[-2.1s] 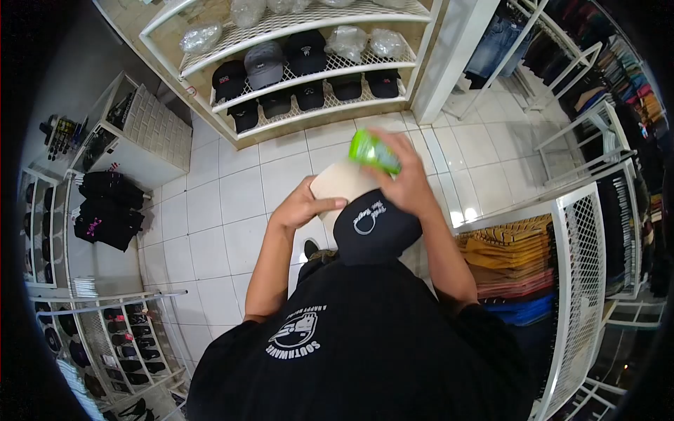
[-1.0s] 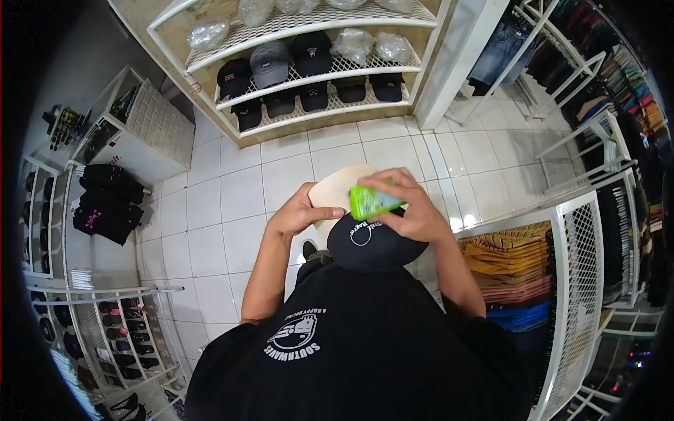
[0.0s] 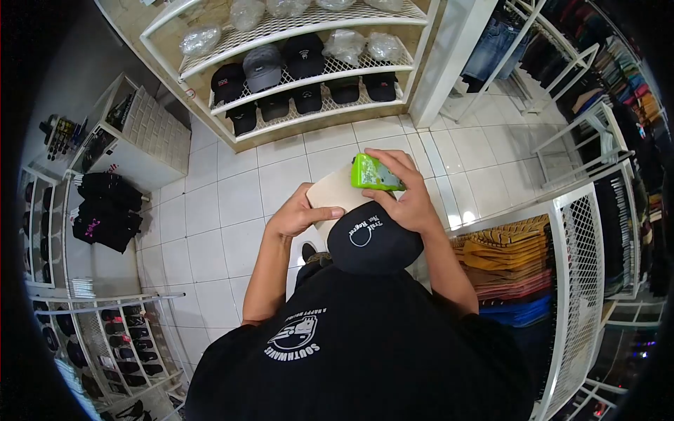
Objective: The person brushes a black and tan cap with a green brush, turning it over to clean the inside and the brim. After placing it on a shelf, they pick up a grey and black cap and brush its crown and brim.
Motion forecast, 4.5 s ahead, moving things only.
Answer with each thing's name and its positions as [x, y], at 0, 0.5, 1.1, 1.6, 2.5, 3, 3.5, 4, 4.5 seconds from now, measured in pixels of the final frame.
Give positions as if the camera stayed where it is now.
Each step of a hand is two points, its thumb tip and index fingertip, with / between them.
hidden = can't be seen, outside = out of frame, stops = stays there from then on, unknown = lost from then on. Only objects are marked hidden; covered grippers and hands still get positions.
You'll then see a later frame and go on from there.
black and tan cap: [364, 223] [357, 205] [364, 221] [362, 217] [369, 214] [370, 219] [369, 207] [359, 209] [289, 177]
green brush: [376, 174] [383, 171] [363, 175] [376, 161] [389, 171] [384, 180] [407, 176] [359, 167] [284, 135]
left hand: [339, 214]/[346, 199] [331, 194]/[336, 177] [343, 210]/[346, 198] [339, 208]/[344, 196] [351, 204]/[355, 194] [349, 208]/[353, 195] [349, 201]/[353, 188] [340, 201]/[343, 192] [269, 179]/[273, 167]
right hand: [371, 194]/[371, 153] [379, 190]/[375, 150] [364, 192]/[358, 153] [370, 178]/[371, 138] [382, 185]/[383, 150] [378, 197]/[376, 158] [397, 191]/[399, 155] [357, 183]/[349, 147] [284, 154]/[272, 121]

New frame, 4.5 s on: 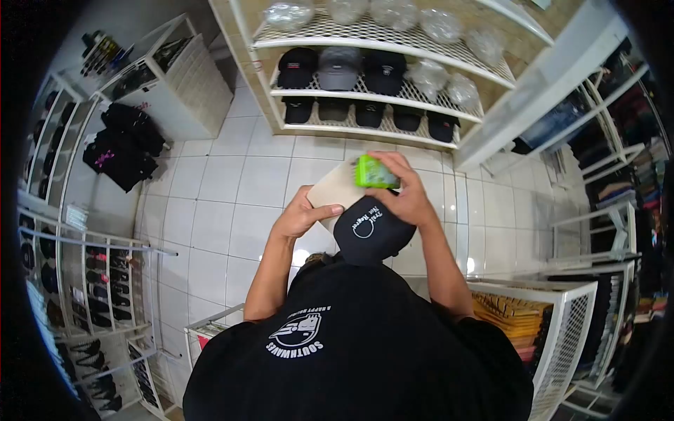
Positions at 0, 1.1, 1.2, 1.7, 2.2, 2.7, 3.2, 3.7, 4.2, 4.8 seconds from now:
black and tan cap: [362, 214] [343, 230] [353, 246] [360, 270] [336, 292] [316, 286] [332, 324] [329, 323] [327, 324] [308, 323]
green brush: [376, 173] [331, 186] [335, 208] [335, 242] [332, 259] [346, 262] [314, 301] [317, 284] [319, 274] [335, 328]
left hand: [341, 208]/[347, 196] [355, 261]/[340, 250] [368, 269]/[337, 254] [368, 298]/[339, 276] [338, 327]/[327, 309] [312, 334]/[308, 317] [305, 324]/[301, 302] [296, 328]/[298, 307] [290, 323]/[300, 304] [275, 319]/[288, 302]
right hand: [368, 191]/[368, 152] [339, 190]/[312, 179] [344, 221]/[312, 207] [343, 253]/[311, 232] [336, 275]/[310, 247] [351, 273]/[318, 252] [327, 315]/[289, 300] [323, 297]/[292, 272] [324, 292]/[299, 270] [344, 317]/[322, 339]

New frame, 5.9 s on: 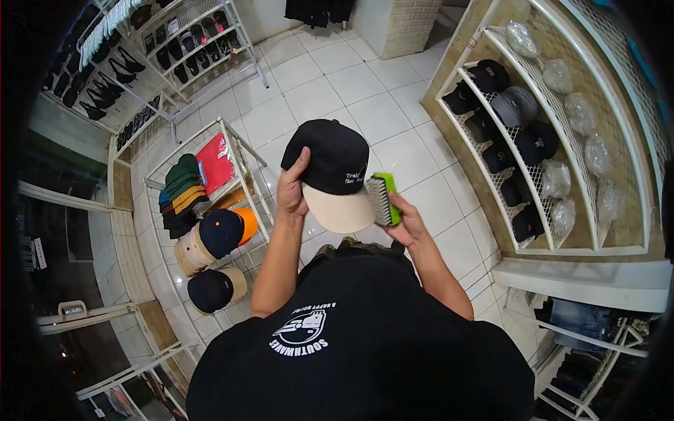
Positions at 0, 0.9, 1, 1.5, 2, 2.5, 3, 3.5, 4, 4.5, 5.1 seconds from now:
black and tan cap: [332, 171] [343, 202] [350, 200] [351, 204] [350, 205] [349, 195] [353, 190] [341, 217] [346, 196] [353, 203] [343, 199]
green brush: [383, 199] [359, 170] [370, 157] [367, 156] [363, 163] [390, 169] [391, 175] [349, 187] [365, 163] [382, 161] [364, 186]
left hand: [302, 147]/[314, 138] [340, 190]/[345, 179] [339, 185]/[345, 176] [341, 196]/[349, 187] [342, 196]/[349, 183] [335, 196]/[339, 176] [345, 194]/[342, 179] [353, 203]/[355, 190] [347, 200]/[349, 188] [353, 209]/[356, 197] [355, 206]/[354, 190]
right hand: [391, 190]/[373, 183] [353, 182]/[361, 145] [360, 162]/[373, 128] [360, 162]/[370, 133] [355, 166]/[363, 142] [383, 165]/[381, 152] [382, 178]/[388, 157] [349, 202]/[345, 163] [357, 174]/[365, 137] [376, 169]/[384, 140] [356, 197]/[364, 161]

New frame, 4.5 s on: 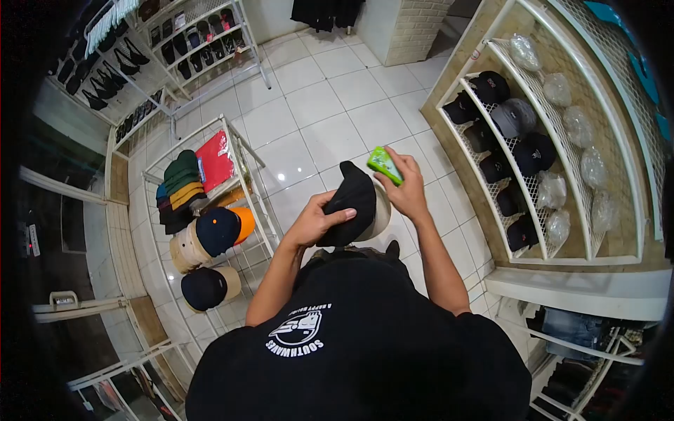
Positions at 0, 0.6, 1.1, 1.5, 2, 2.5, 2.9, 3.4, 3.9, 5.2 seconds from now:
black and tan cap: [356, 205] [346, 201] [349, 210] [334, 194] [339, 182] [342, 177] [341, 175] [348, 176] [361, 189] [360, 190]
green brush: [384, 165] [368, 188] [355, 172] [358, 178] [353, 197] [349, 199] [342, 220] [408, 173] [417, 166] [378, 152]
left hand: [356, 211]/[359, 199] [358, 209]/[357, 192] [356, 215]/[357, 204] [325, 171]/[341, 183] [323, 169]/[344, 182] [314, 163]/[340, 171] [311, 162]/[339, 164] [313, 160]/[339, 164] [375, 230]/[387, 210] [360, 184]/[363, 179]
right hand: [378, 173]/[387, 145] [359, 199]/[368, 164] [349, 183]/[353, 149] [352, 186]/[360, 155] [358, 207]/[354, 174] [351, 211]/[345, 179] [348, 233]/[334, 201] [392, 170]/[402, 155] [393, 174]/[402, 160] [366, 159]/[385, 133]

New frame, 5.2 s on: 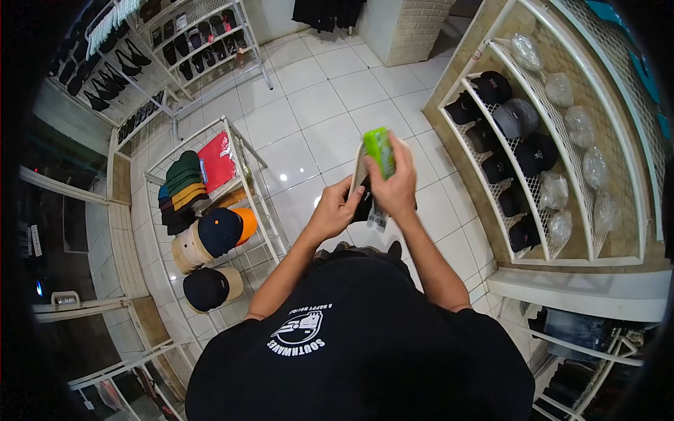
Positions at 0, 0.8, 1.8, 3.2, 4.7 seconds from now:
green brush: [379, 153] [373, 157] [370, 176] stops
left hand: [361, 185]/[365, 180] [358, 192]/[364, 180] [347, 199]/[352, 180] [342, 180]/[349, 181] [340, 182]/[346, 179]
right hand: [368, 161]/[386, 134] [362, 166]/[380, 136] [375, 188]/[366, 154] [369, 184]/[382, 151] [372, 184]/[382, 153]

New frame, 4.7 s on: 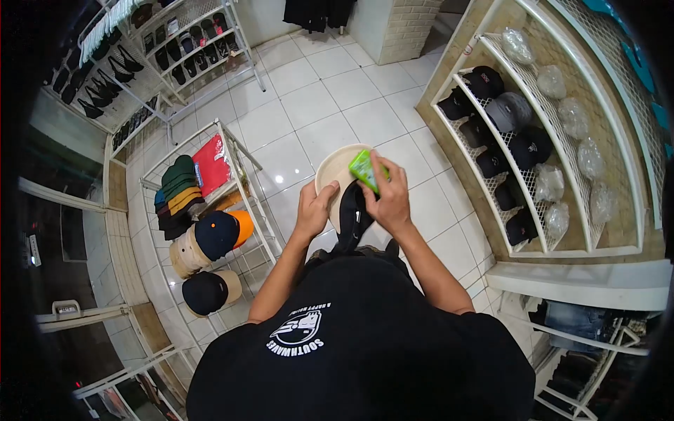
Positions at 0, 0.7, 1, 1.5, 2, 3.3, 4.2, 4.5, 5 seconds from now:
black and tan cap: [349, 197] [357, 171] [380, 186] [361, 193] [370, 214] [369, 203] [352, 162] [363, 185] [361, 204]
green brush: [366, 171] [414, 160] [401, 153] [403, 150] [363, 172] [382, 168] [382, 163] [389, 171] [380, 162]
left hand: [334, 181]/[340, 177] [323, 170]/[335, 163] [348, 183]/[314, 148] [332, 176]/[326, 186] [346, 187]/[340, 192] [344, 190]/[343, 185] [333, 172]/[327, 168] [327, 173]/[339, 161] [347, 205]/[354, 173]
right hand: [366, 181]/[374, 149] [387, 165]/[406, 141] [390, 173]/[389, 152] [396, 153]/[415, 127] [354, 181]/[368, 158] [371, 168]/[397, 156] [375, 162]/[394, 147] [381, 175]/[393, 152] [365, 168]/[389, 151]

